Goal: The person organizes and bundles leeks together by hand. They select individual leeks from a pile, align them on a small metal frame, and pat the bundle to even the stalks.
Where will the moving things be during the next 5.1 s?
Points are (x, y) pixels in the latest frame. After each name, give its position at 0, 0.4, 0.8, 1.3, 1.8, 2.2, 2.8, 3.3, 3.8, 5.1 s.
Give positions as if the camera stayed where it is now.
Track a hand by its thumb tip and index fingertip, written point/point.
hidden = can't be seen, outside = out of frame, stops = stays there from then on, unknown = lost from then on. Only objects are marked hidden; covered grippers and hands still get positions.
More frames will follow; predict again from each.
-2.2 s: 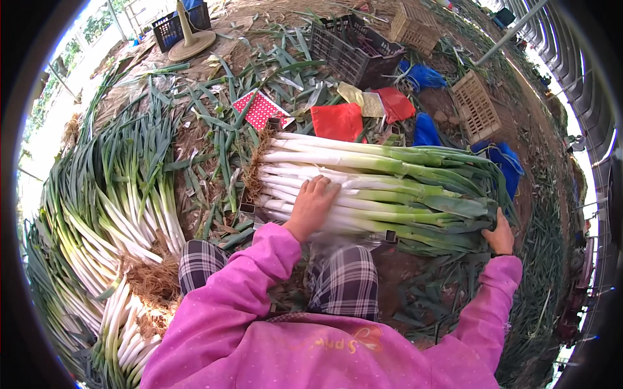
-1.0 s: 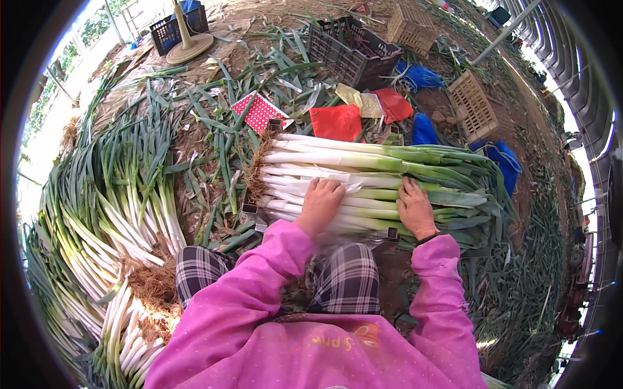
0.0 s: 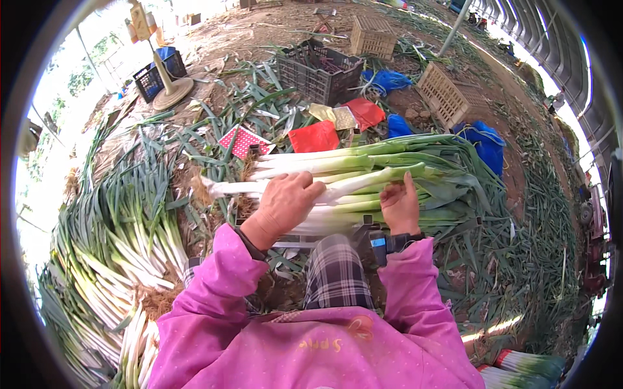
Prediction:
leek with loose white skin: (336, 189) (327, 196) (347, 247) hidden hidden hidden hidden hidden hidden hidden
small bunch of leeks: hidden hidden hidden hidden (130, 373) (128, 361) (116, 359) hidden (279, 114) (345, 212)
left hand: (312, 195)/(318, 188) (268, 215)/(267, 199) (248, 288)/(250, 290) (297, 144)/(313, 122) outside (136, 341)/(134, 338) (109, 342)/(107, 341) unknown
right hand: (408, 171)/(399, 169) (421, 175)/(413, 166) (401, 188)/(394, 189) (459, 145)/(465, 132) (298, 166)/(288, 150) (326, 161)/(313, 146) (422, 186)/(429, 171) (255, 147)/(242, 123) (409, 127)/(418, 82) (413, 211)/(408, 204)

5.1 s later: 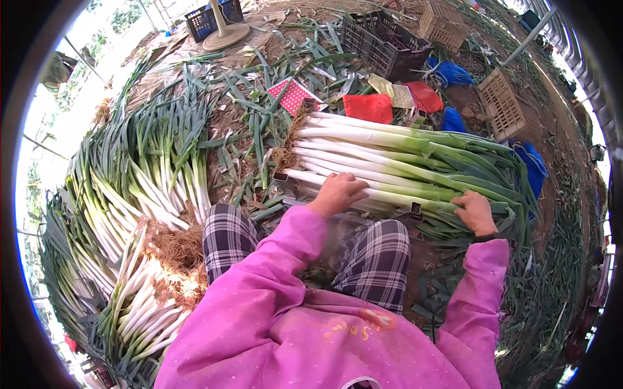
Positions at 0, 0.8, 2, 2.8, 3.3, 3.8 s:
small bunch of leeks: (394, 191) (416, 187) (402, 173) (392, 177) hidden hidden
left hand: (365, 193)/(366, 184) (348, 191)/(354, 180) (358, 164)/(359, 155) (337, 182)/(339, 170) (328, 185)/(331, 172) (147, 298)/(146, 296)
right hand: (458, 210)/(455, 201) (502, 207)/(494, 214) (453, 182)/(452, 171) (438, 205)/(439, 199) (446, 198)/(446, 196) (452, 187)/(457, 184)

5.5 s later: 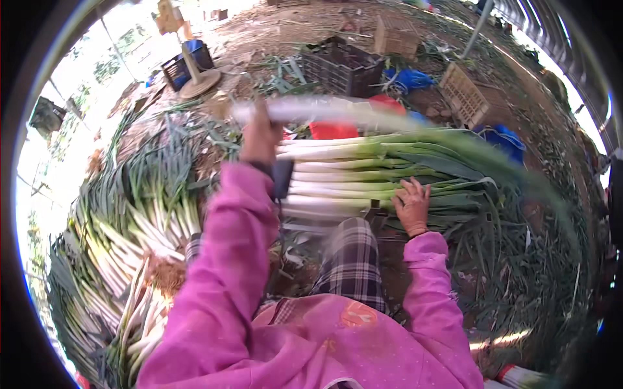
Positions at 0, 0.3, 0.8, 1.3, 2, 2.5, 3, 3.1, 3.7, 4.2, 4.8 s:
long slender leek: (385, 119) (380, 187) (366, 186) (369, 188) (376, 177) (367, 176) (359, 181) (359, 181) hidden hidden hidden
thick curved leek: hidden (366, 153) (366, 153) (366, 153) (366, 153) (366, 153) (366, 153) (366, 153) (362, 154) (340, 99) (368, 139)
left hand: (264, 104)/(259, 94) (290, 169)/(295, 178) (368, 189)/(368, 180) (354, 189)/(356, 184) (373, 176)/(375, 169) (373, 176)/(374, 170) (330, 178)/(325, 163) (319, 178)/(314, 164) (352, 152)/(358, 139) (340, 102)/(339, 90) (365, 139)/(368, 127)
right hand: (394, 195)/(397, 190) (395, 203)/(398, 198) (397, 201)/(400, 195) (413, 191)/(412, 184) (405, 192)/(402, 183) (405, 188)/(402, 183) (406, 189)/(400, 180) (403, 189)/(397, 180) (392, 187)/(394, 183) stops

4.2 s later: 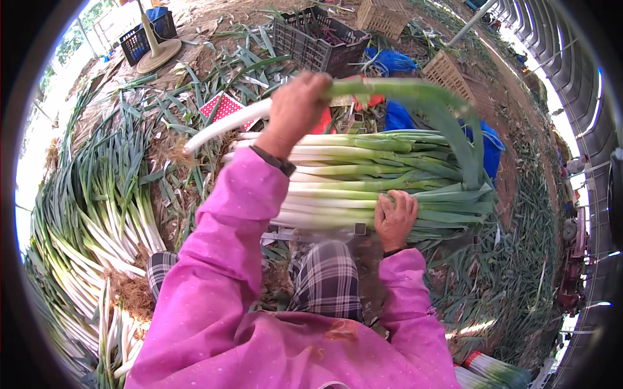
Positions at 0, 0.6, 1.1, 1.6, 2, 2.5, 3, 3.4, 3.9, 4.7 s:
thick curved leek: (326, 89) (354, 139) (349, 189) (350, 188) (348, 189) (349, 186) (346, 189) (347, 186) (350, 190) (339, 181)
left hand: (330, 97)/(331, 82) (355, 146)/(360, 130) (347, 194)/(352, 177) (348, 192)/(345, 179) (342, 194)/(344, 175) (339, 194)/(339, 174) (245, 136)/(246, 133) (272, 173)/(274, 157) (287, 191)/(288, 176) (267, 188)/(260, 170)
right hand: (380, 201)/(383, 195) (378, 200)/(380, 195) (383, 202)/(386, 196) (475, 195)/(481, 189) (394, 195)/(398, 179) (385, 193)/(386, 183) (380, 197)/(382, 188) (386, 191)/(388, 185) (471, 193)/(476, 198) (372, 195)/(370, 180)

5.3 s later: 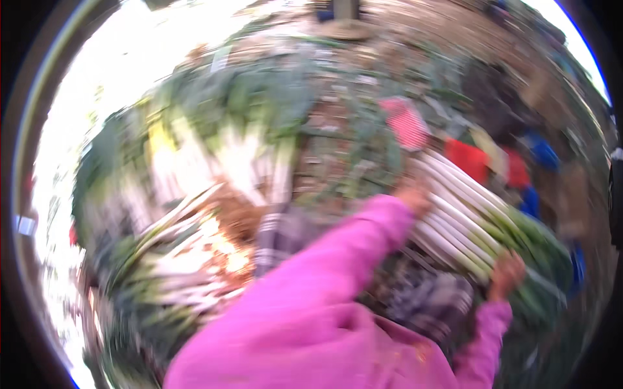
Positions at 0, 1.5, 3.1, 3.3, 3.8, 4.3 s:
thick straight leek: hidden (158, 245) (528, 146) (485, 231) (488, 218) (534, 207)
left hand: (423, 204)/(427, 188) (166, 229)/(167, 227) (460, 95)/(469, 98) (453, 190)/(453, 196) (479, 215)/(485, 205) (518, 202)/(522, 188)
right hand: (497, 252)/(504, 246) (512, 247)/(516, 240) (494, 257)/(501, 249) (487, 254)/(494, 245) stops

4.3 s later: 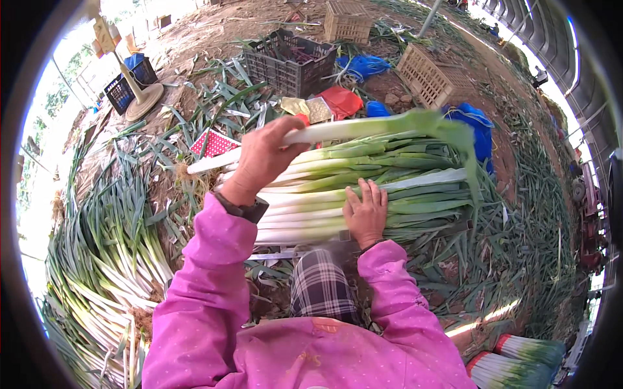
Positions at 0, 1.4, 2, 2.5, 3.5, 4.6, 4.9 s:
thick straight leek: (336, 129) (317, 180) hidden hidden hidden hidden hidden
leek with pale green neck: hidden hidden hidden (93, 338) (86, 279) (318, 175) (317, 177)
left hand: (309, 143)/(302, 127) (248, 189)/(243, 181) (252, 191)/(248, 183) (108, 327)/(105, 327) (85, 273)/(90, 273) (324, 182)/(327, 166) (316, 182)/(320, 171)
right hand: (349, 200)/(350, 187) (360, 180)/(364, 171) (359, 173)/(360, 162) (365, 173)/(369, 161) (379, 174)/(382, 161) (358, 192)/(364, 178) (362, 191)/(365, 183)

